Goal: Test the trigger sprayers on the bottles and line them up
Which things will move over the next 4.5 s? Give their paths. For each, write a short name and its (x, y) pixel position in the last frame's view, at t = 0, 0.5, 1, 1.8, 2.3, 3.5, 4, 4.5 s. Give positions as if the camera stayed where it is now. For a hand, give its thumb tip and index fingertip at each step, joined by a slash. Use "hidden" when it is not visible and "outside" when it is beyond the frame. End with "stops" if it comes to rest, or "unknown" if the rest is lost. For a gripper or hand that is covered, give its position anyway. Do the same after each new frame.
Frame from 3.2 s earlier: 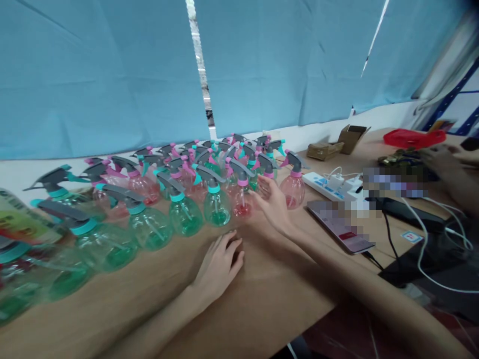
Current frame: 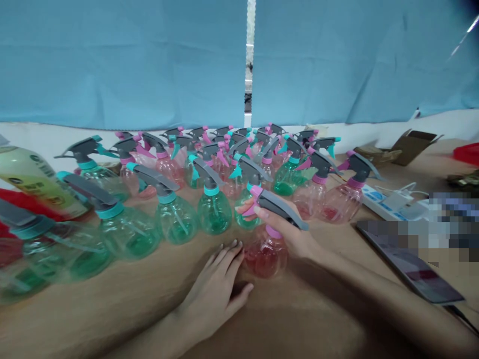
right hand: (254, 214)/(245, 211) (254, 215)/(246, 212) (254, 214)/(245, 206) (255, 213)/(249, 212) (260, 213)/(259, 222) (259, 213)/(253, 212) (259, 215)/(250, 206) (260, 215)/(257, 221)

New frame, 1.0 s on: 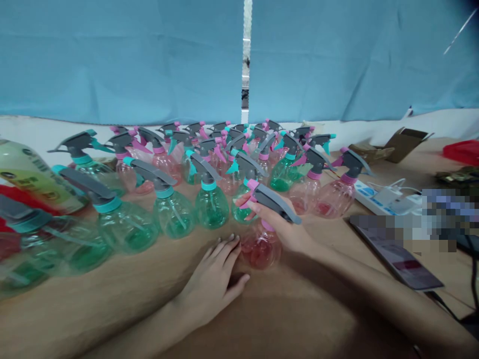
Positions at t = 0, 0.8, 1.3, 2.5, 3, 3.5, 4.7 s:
right hand: (250, 208)/(241, 199) (250, 206)/(245, 205) (256, 206)/(255, 214) (255, 207)/(249, 206) (255, 208)/(246, 200) (255, 208)/(253, 214) (255, 222)/(246, 206)

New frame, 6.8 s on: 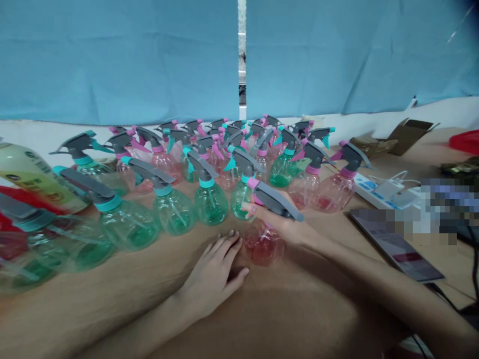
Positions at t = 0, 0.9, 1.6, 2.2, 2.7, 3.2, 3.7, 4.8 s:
pink spray bottle with grey trigger head: (265, 235) (265, 236) (265, 236) (265, 236) (266, 236) (266, 236) (265, 239) (281, 198)
right hand: (245, 212)/(258, 214) (249, 214)/(239, 201) (252, 215)/(240, 202) (259, 217)/(257, 215) (260, 216)/(257, 217) (257, 217)/(242, 204) (245, 218)/(242, 201) (279, 190)/(285, 188)

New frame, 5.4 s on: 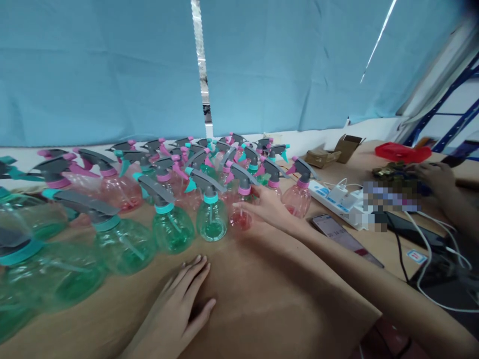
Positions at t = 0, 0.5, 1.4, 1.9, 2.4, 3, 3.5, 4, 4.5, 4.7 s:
pink spray bottle with grey trigger head: (272, 187) (272, 187) (297, 207) (279, 277) (208, 347) (165, 325) (173, 312) (164, 324) stops
left hand: (210, 299)/(211, 265) (210, 299)/(211, 263) (256, 271)/(261, 259) (267, 298)/(251, 249) (241, 355)/(223, 279) (212, 328)/(204, 282) stops
right hand: (236, 205)/(244, 194) (283, 196)/(285, 192) (279, 213)/(287, 197) (262, 289)/(268, 244) (186, 323)/(187, 282) (182, 274)/(174, 261) (180, 275)/(174, 262) (183, 266)/(197, 275) (186, 272)/(182, 262) (187, 270)/(182, 259)

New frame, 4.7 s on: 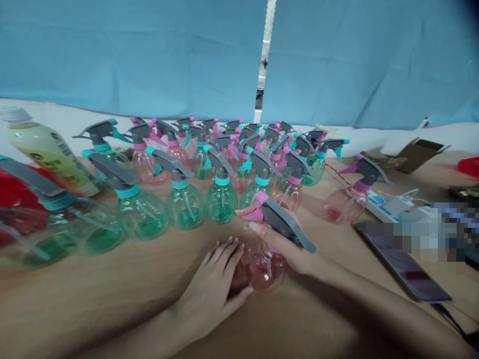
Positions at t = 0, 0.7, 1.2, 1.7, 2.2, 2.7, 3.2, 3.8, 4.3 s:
right hand: (253, 229)/(247, 219) (254, 229)/(248, 219) (254, 228)/(248, 219) (252, 229)/(250, 222) (255, 226)/(256, 232) (252, 229)/(246, 221) stops

